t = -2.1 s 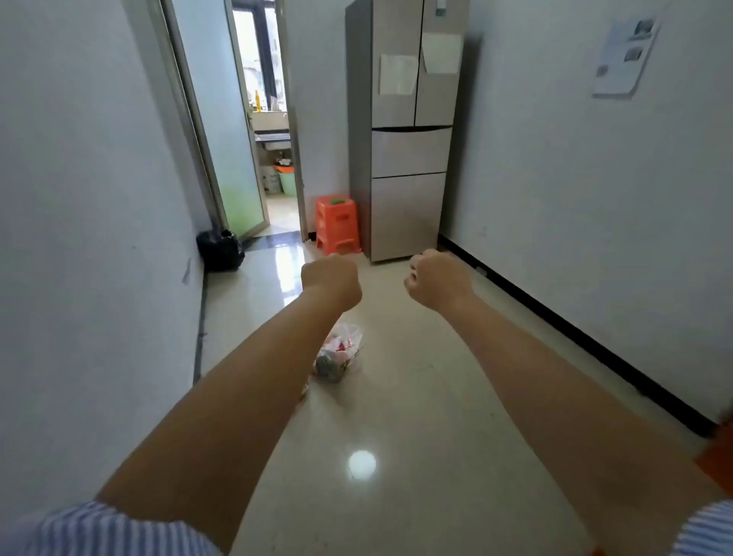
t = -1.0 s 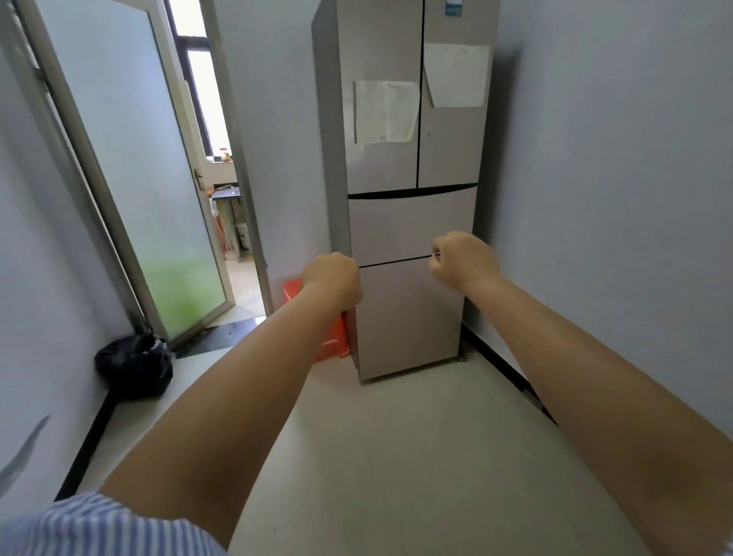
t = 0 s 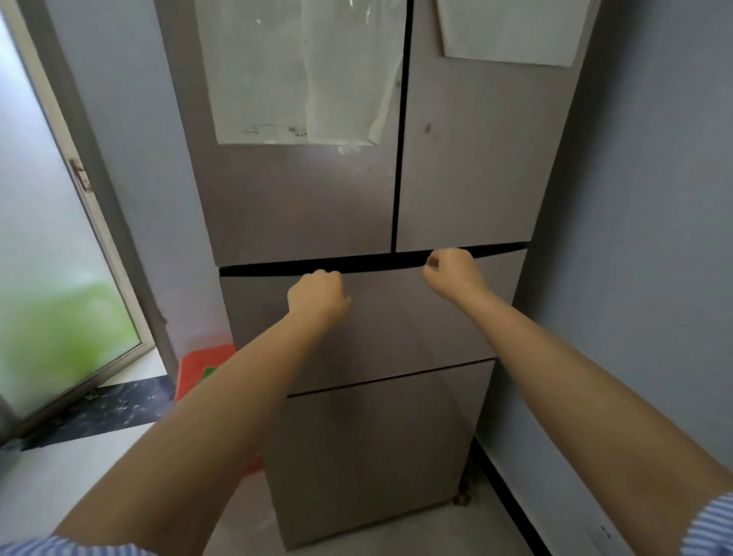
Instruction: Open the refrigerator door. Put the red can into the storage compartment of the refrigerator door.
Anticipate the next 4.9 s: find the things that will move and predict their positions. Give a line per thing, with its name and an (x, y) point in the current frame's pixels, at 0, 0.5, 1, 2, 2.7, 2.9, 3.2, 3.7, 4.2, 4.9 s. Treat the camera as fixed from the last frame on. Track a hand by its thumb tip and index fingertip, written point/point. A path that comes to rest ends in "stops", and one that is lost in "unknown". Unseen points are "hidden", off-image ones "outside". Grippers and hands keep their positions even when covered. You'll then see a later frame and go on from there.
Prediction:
left upper refrigerator door: (300, 109) (295, 135) (308, 132) hidden hidden hidden hidden hidden hidden hidden
right upper refrigerator door: (487, 109) (480, 139) (508, 140) hidden hidden hidden hidden hidden hidden hidden
left hand: (343, 290)/(330, 287) (360, 236)/(363, 246) (349, 263)/(352, 273) unknown
right hand: (429, 263)/(432, 272) (417, 227)/(414, 240) (453, 251)/(442, 258) unknown

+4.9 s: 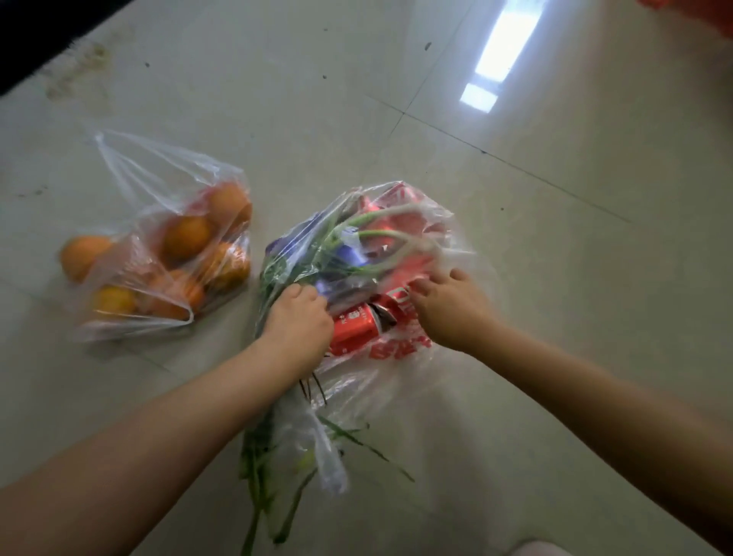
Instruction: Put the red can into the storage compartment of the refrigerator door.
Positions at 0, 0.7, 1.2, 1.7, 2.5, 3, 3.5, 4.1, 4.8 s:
red cola can: (403, 287) (398, 307) (427, 339) (450, 335) (455, 332) (472, 337) outside hidden hidden
red cola can: (349, 330) (349, 330) (349, 330) (391, 351) (403, 360) (434, 350) outside hidden hidden
left hand: (328, 328)/(326, 317) (285, 379)/(299, 353) (329, 347)/(336, 298) (370, 346)/(380, 318) (376, 383)/(376, 333) (448, 372)/(443, 318) outside unknown
right hand: (428, 324)/(418, 314) (425, 349)/(392, 320) (460, 395)/(451, 332) (461, 358)/(465, 300) (452, 351)/(459, 296) (484, 362)/(488, 308) unknown

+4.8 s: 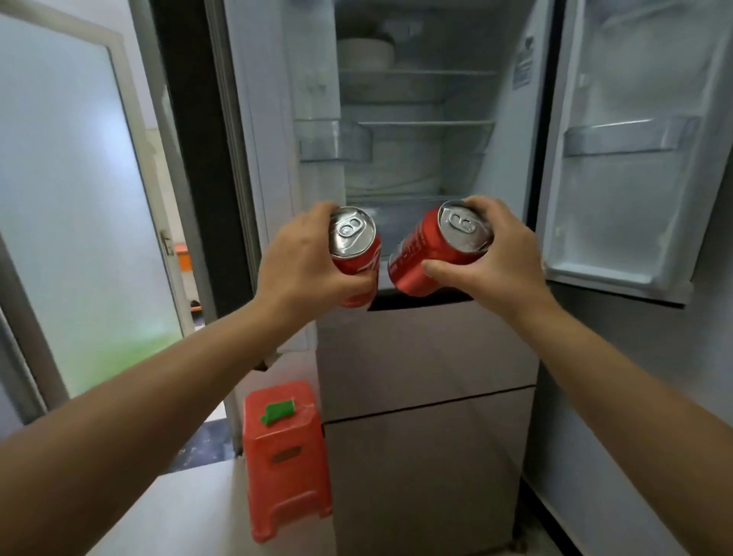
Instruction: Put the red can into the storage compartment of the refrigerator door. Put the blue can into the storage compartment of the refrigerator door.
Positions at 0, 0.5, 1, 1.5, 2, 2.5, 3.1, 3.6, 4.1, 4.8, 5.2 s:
red cola can: (439, 249) (383, 207) (358, 256) (337, 260) (363, 249) hidden hidden hidden hidden hidden hidden
red cola can: (354, 254) (352, 230) (339, 273) (322, 268) (321, 264) hidden hidden hidden hidden hidden hidden
left hand: (372, 274)/(342, 212) (366, 221)/(323, 192) (345, 254)/(317, 245) (299, 254)/(283, 252) (277, 298)/(257, 296) unknown
right hand: (419, 265)/(448, 205) (371, 212)/(375, 179) (338, 238)/(329, 235) (318, 235)/(310, 243) (319, 259)/(309, 261) unknown

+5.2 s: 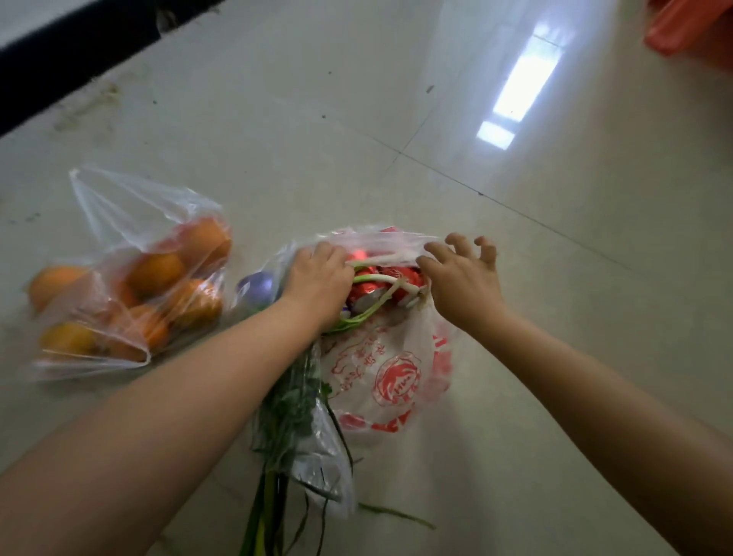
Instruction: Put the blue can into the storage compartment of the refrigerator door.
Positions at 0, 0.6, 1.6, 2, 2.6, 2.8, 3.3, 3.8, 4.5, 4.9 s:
red cola can: (401, 279) (401, 279) (401, 279) (406, 270) (414, 290) (414, 293) (429, 307) (381, 310) (292, 302) (305, 303)
red cola can: (363, 283) (363, 283) (363, 283) (363, 283) (363, 283) (363, 283) (363, 283) (363, 283) (349, 272) (393, 329)
clear plastic bag with red print: (366, 332) (367, 325) (358, 318) (363, 319) (362, 323) (361, 320) (364, 326) (360, 340) stops
bunch of long green onions: (286, 407) (298, 397) (298, 389) stops
left hand: (346, 291)/(346, 258) (389, 307)/(381, 300) (339, 272)/(357, 268) (349, 261)/(362, 251) (351, 267)/(366, 245) (352, 268)/(367, 243) (357, 278)/(367, 260) (359, 289)/(356, 260) (300, 300)/(280, 260) (317, 303)/(298, 257)
right hand: (442, 275)/(420, 253) (467, 264)/(436, 247) (405, 299)/(403, 308) (407, 270)/(429, 275) (415, 308)/(437, 285) (411, 312)/(438, 279) (434, 327)/(446, 279) (390, 345)/(408, 290) (342, 308)/(350, 297) (399, 364)/(394, 339)

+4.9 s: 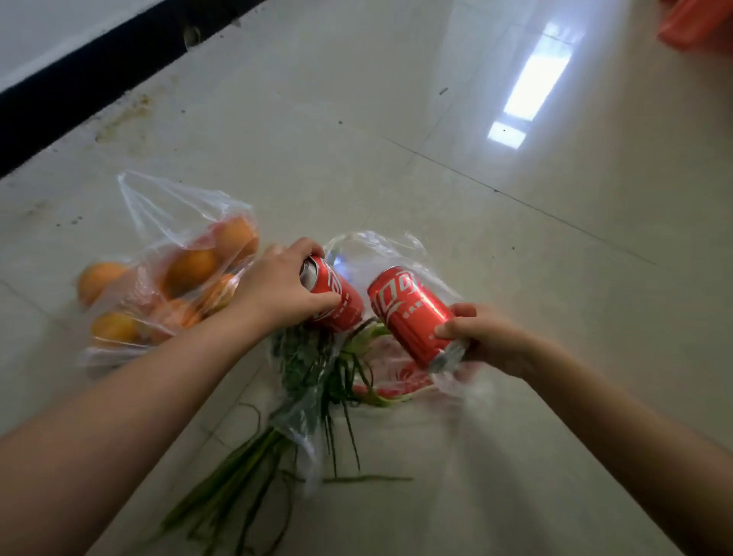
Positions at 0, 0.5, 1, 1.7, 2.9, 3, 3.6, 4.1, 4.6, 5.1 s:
red cola can: (332, 295) (480, 173) hidden hidden hidden hidden hidden hidden hidden hidden
red cola can: (416, 319) outside hidden hidden hidden hidden hidden hidden hidden hidden
left hand: (347, 293)/(327, 251) (531, 164)/(469, 58) unknown
right hand: (425, 348)/(417, 328) outside unknown

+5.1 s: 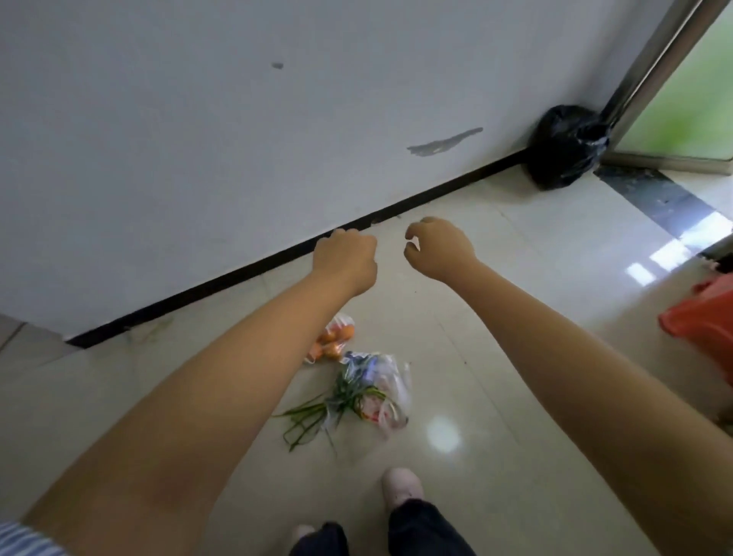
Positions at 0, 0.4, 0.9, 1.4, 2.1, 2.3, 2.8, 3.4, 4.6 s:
bunch of leafy green herbs: (349, 387) (349, 387) (349, 387) (349, 387) (343, 385) (344, 386) (345, 381) (343, 383) (361, 421)
left hand: (364, 248)/(364, 244) (311, 303)/(315, 299) (335, 381)/(334, 374) (355, 395)/(356, 385) (330, 363)/(333, 360) (334, 362)/(335, 361) (332, 359)/(332, 360) (333, 358)/(335, 357) (344, 374)/(350, 370)
right hand: (412, 239)/(409, 232) (371, 338)/(376, 334) (368, 393)/(366, 387) (379, 389)/(380, 381) (346, 373)/(349, 379) (337, 369)/(351, 369) (341, 380)/(349, 369) (345, 385)/(353, 377) (371, 388)/(371, 390)

